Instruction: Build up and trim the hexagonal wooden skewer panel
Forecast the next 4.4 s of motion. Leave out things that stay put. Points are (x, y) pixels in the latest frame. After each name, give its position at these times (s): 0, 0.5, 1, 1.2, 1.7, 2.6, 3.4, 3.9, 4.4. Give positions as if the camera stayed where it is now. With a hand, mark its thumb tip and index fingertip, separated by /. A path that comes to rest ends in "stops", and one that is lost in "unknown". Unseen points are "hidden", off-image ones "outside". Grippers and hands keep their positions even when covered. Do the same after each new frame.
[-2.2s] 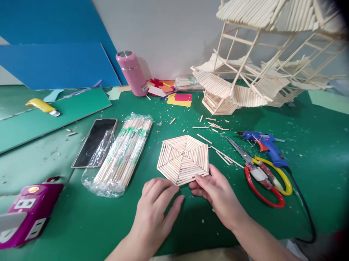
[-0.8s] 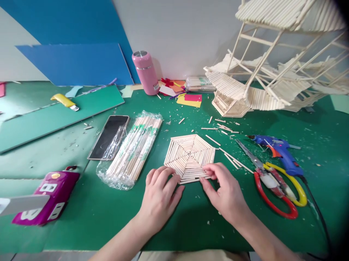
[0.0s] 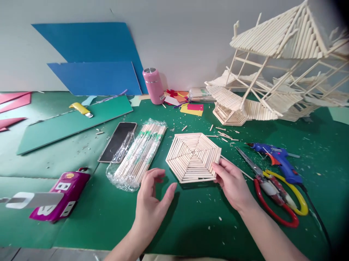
short wooden skewer piece: hidden hidden hidden hidden hidden hidden (195, 187) (203, 181) (196, 183)
left hand: (172, 184)/(166, 173) (192, 191)/(194, 199) (196, 190)/(197, 198) (193, 189)/(196, 198) (192, 186)/(196, 197) (194, 188)/(195, 193) (192, 184)/(194, 192) (189, 181)/(191, 194) (191, 181)/(194, 193)
right hand: (211, 162)/(206, 161) (215, 172)/(211, 159) (206, 181)/(206, 171) (207, 180)/(207, 172) (209, 181)/(208, 171) (200, 193)/(193, 191) (198, 188)/(202, 190) (206, 177)/(206, 177) (205, 185)/(202, 187)

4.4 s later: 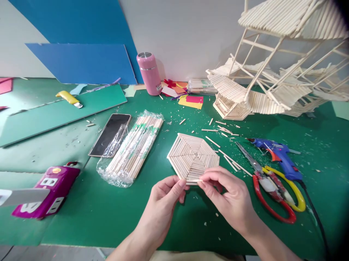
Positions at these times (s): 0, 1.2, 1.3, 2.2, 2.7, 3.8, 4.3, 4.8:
short wooden skewer piece: (193, 181) (190, 179) (191, 179) (188, 177) (188, 176) (185, 176) hidden hidden
left hand: (188, 179)/(190, 191) (185, 176)/(186, 186) (185, 176)/(186, 186) (182, 174)/(185, 185) (184, 172)/(186, 183) unknown
right hand: (203, 183)/(199, 184) (203, 193)/(195, 176) (205, 193)/(196, 175) (202, 192)/(193, 178) (201, 190)/(192, 176) (195, 178)/(190, 176) (198, 170)/(194, 171) (221, 123)/(215, 121)

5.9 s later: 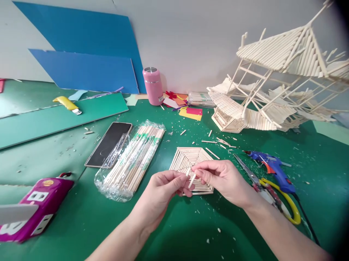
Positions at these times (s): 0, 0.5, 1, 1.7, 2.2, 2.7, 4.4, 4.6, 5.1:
short wooden skewer piece: (188, 172) (192, 178) (191, 143) (196, 164) (201, 187) (180, 182) (196, 173) stops
short wooden skewer piece: (192, 181) (194, 184) (202, 173) (212, 179) (215, 199) (219, 224) hidden hidden hidden
left hand: (190, 176)/(192, 183) (194, 181)/(196, 187) (190, 147)/(191, 149) (208, 164)/(207, 177) (207, 184)/(209, 195) (186, 182)/(189, 184) (199, 170)/(196, 175) stops
right hand: (196, 173)/(188, 172) (198, 173)/(193, 177) (209, 171)/(203, 168) (215, 178)/(210, 177) (239, 181)/(232, 172) (224, 198)/(225, 216) unknown

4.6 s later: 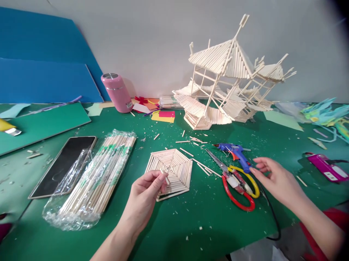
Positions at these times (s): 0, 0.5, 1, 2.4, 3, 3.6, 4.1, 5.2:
long wooden skewer: (207, 168) (207, 168) (201, 162) hidden (182, 167) (192, 179) (17, 185) (167, 190)
medium wooden skewer piece: hidden hidden hidden (211, 157) (202, 154) stops
left hand: (167, 175)/(167, 180) (167, 175)/(167, 180) (165, 175)/(167, 180) (197, 157)/(196, 163) (169, 172)/(173, 177) (171, 185)/(181, 185) (62, 205)/(70, 203) (157, 211)/(160, 205)
right hand: (251, 170)/(253, 165) (219, 164)/(217, 163) (213, 167)/(210, 169) (218, 167)/(212, 166) (205, 173)/(207, 180) (167, 194)/(162, 190) (211, 154)/(209, 149) (186, 191)/(179, 190)

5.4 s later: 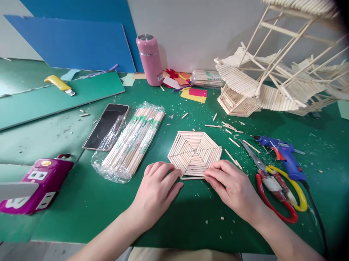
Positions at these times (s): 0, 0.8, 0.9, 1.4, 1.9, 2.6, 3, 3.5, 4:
long wooden skewer: (193, 174) (192, 173) (193, 173) (195, 173) (195, 173) (194, 174) (194, 173) (194, 174) (201, 177)
left hand: (180, 181)/(183, 175) (183, 177)/(186, 177) (182, 177)/(186, 177) (181, 177)/(186, 175) (181, 178)/(186, 176) (181, 177)/(185, 175) (181, 179)/(186, 176) (181, 178)/(185, 175) (195, 183)/(201, 178)
right hand: (210, 177)/(203, 177) (207, 178)/(198, 175) (208, 179)/(199, 174) (210, 180)/(205, 176) (209, 175)/(205, 176) (209, 177)/(204, 176) (208, 177)/(204, 176) (208, 177)/(205, 177) (216, 177)/(213, 177)

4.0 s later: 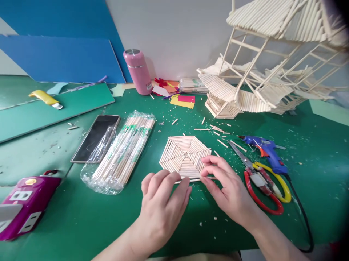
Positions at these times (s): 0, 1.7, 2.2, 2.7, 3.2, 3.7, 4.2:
scissors with red and yellow handles: (259, 180) (232, 196) (229, 200) (232, 205) (231, 208) (229, 204) (228, 209)
long wooden skewer: (191, 180) (199, 153) (211, 165) (219, 165) (224, 168) (221, 158) (216, 167)
left hand: (185, 186)/(190, 181) (194, 165)/(199, 172) (199, 175)/(206, 182) (203, 177)/(205, 189) (209, 174)/(211, 193) (204, 166)/(205, 186) (201, 176)/(205, 195)
right hand: (205, 179)/(202, 179) (232, 217)/(233, 177) (227, 223)/(225, 185) (225, 211)/(227, 200) (225, 215)/(228, 206) (219, 213)/(225, 204) (220, 216)/(227, 212)

